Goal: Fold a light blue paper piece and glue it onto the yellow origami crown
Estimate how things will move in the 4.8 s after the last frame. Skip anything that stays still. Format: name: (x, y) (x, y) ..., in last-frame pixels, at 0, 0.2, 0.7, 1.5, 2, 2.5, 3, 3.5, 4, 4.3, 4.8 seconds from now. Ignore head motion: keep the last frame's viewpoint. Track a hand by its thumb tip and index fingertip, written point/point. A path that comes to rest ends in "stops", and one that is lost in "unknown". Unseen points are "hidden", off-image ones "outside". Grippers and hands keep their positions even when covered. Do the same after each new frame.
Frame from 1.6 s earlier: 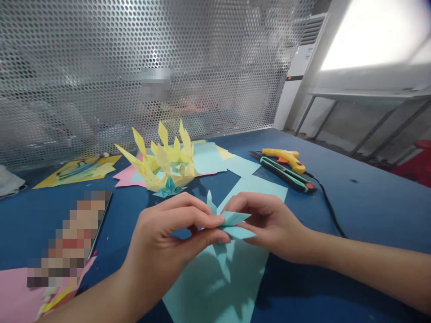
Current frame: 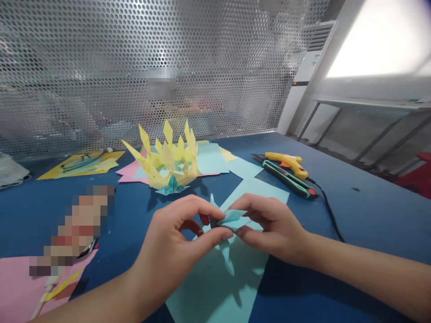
light blue folded origami piece: (228, 224) (228, 224) (227, 225) (226, 221) (225, 223) (223, 223) (222, 226) (220, 226) (222, 225) (223, 226) (220, 218)
left hand: (228, 228)/(227, 223) (227, 229)/(226, 223) (222, 228)/(227, 234) (223, 221)/(228, 225) (226, 223)/(222, 230) (223, 220)/(219, 226) (216, 223)/(219, 235) (222, 225)/(223, 231) (226, 223)/(220, 219) (220, 223)/(222, 232) (218, 214)/(214, 223)
right hand: (235, 232)/(228, 224) (235, 232)/(231, 223) (233, 231)/(230, 225) (239, 213)/(237, 223) (239, 225)/(235, 231) (232, 234)/(229, 227) (233, 224)/(230, 228) (228, 225)/(229, 227) (231, 216)/(234, 221) (229, 227)/(230, 224) (224, 224)/(213, 208)

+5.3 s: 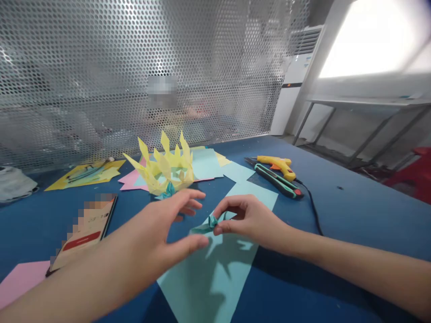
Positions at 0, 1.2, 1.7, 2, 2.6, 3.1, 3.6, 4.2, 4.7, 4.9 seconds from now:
light blue folded origami piece: (211, 224) (204, 265) (201, 265) (196, 259) (193, 255) (194, 254) (191, 249) (191, 242) (192, 241) (193, 245)
left hand: (210, 234)/(204, 201) (203, 280)/(200, 259) (202, 282)/(200, 274) (203, 277)/(196, 264) (200, 267)/(192, 264) (199, 262)/(193, 266) (198, 257)/(192, 263) (193, 251)/(186, 260) (193, 253)/(187, 264) (194, 260)/(188, 264)
right hand: (211, 234)/(214, 222) (209, 272)/(203, 274) (208, 271)/(201, 279) (207, 266)/(202, 271) (204, 263)/(197, 265) (202, 259)/(201, 269) (194, 256)/(196, 255) (194, 258)/(201, 252) (195, 259)/(205, 249) (196, 256)/(197, 248)

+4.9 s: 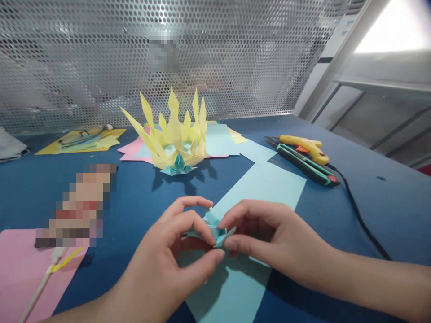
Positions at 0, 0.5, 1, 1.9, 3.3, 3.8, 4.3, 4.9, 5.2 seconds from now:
light blue folded origami piece: (216, 230) (213, 233) (215, 233) (219, 241) (223, 252) (226, 255) (227, 265) (227, 267) (221, 251)
left hand: (219, 249)/(211, 255) (210, 249)/(205, 265) (210, 248)/(219, 260) (215, 238)/(220, 233) (215, 250)/(217, 251) (217, 245)/(218, 251) (219, 252)/(225, 233) (219, 248)/(226, 227) (211, 232)/(210, 214)
right hand: (222, 244)/(222, 234) (227, 251)/(218, 248) (232, 253)/(227, 253) (226, 244)/(229, 224) (228, 249)/(228, 253) (238, 247)/(227, 255) (226, 250)/(223, 251) (233, 253)/(227, 258) (231, 242)/(217, 247)

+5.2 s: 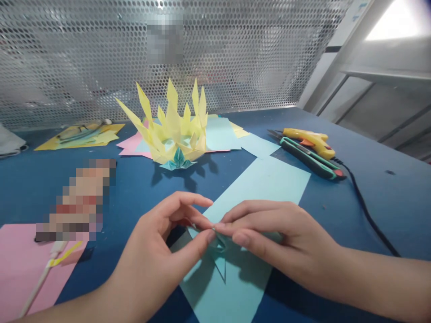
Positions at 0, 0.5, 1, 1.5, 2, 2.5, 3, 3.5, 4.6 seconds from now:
light blue folded origami piece: (220, 248) (223, 246) (227, 221) (227, 218) (223, 206) (222, 198) (226, 213) (227, 245) (229, 243)
left hand: (210, 228)/(208, 210) (212, 238)/(216, 227) (212, 232)/(199, 224) (218, 219)/(217, 232) (214, 210)/(209, 210) (209, 206)/(199, 212) (215, 214)/(215, 209) (211, 225)/(208, 230) (222, 238)/(228, 227)
right hand: (230, 239)/(216, 244) (223, 258)/(232, 246) (233, 245)/(255, 261) (234, 241)/(241, 234) (228, 229)/(239, 225) (233, 214)/(241, 233) (235, 233)/(226, 186) (236, 233)/(222, 237) (235, 230)/(229, 236)

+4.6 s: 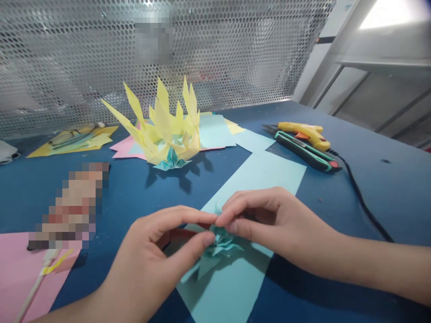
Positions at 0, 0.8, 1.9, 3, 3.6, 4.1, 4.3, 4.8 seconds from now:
light blue folded origami piece: (220, 242) (220, 244) (225, 261) (238, 258) (216, 214) (213, 237) (216, 235) (219, 243)
left hand: (213, 237)/(218, 225) (211, 246)/(211, 235) (210, 238)/(215, 244) (215, 237)/(212, 250) (195, 221)/(187, 260) (221, 248)/(204, 206) (219, 241)/(216, 240) (220, 241)/(214, 242)
right hand: (226, 229)/(219, 234) (219, 236)/(212, 238) (222, 232)/(221, 238) (226, 232)/(228, 240) (230, 230)/(231, 225) (234, 235)/(232, 235) (224, 243)/(230, 247) (224, 236)/(215, 236)

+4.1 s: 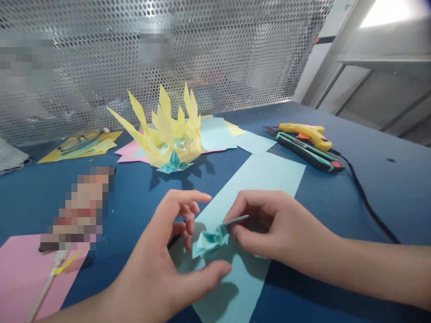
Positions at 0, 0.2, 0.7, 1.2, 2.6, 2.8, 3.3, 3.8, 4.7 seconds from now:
light blue folded origami piece: (214, 238) (217, 235) (220, 244) (215, 250) (217, 258) (217, 260) (217, 266) (213, 260) (214, 272)
left hand: (222, 248)/(206, 208) (220, 241)/(218, 240) (221, 241)/(215, 243) (219, 240)/(216, 240) (220, 244)/(218, 245) (219, 244)/(218, 249) (221, 246)/(219, 251) (218, 241)/(211, 244) (223, 250)/(214, 255)
right hand: (235, 236)/(233, 235) (225, 243)/(231, 247) (225, 237)/(217, 237) (230, 235)/(222, 246) (235, 245)/(220, 228) (237, 247)/(221, 244) (240, 253)/(225, 255) (243, 244)/(226, 251) (247, 270)/(235, 272)

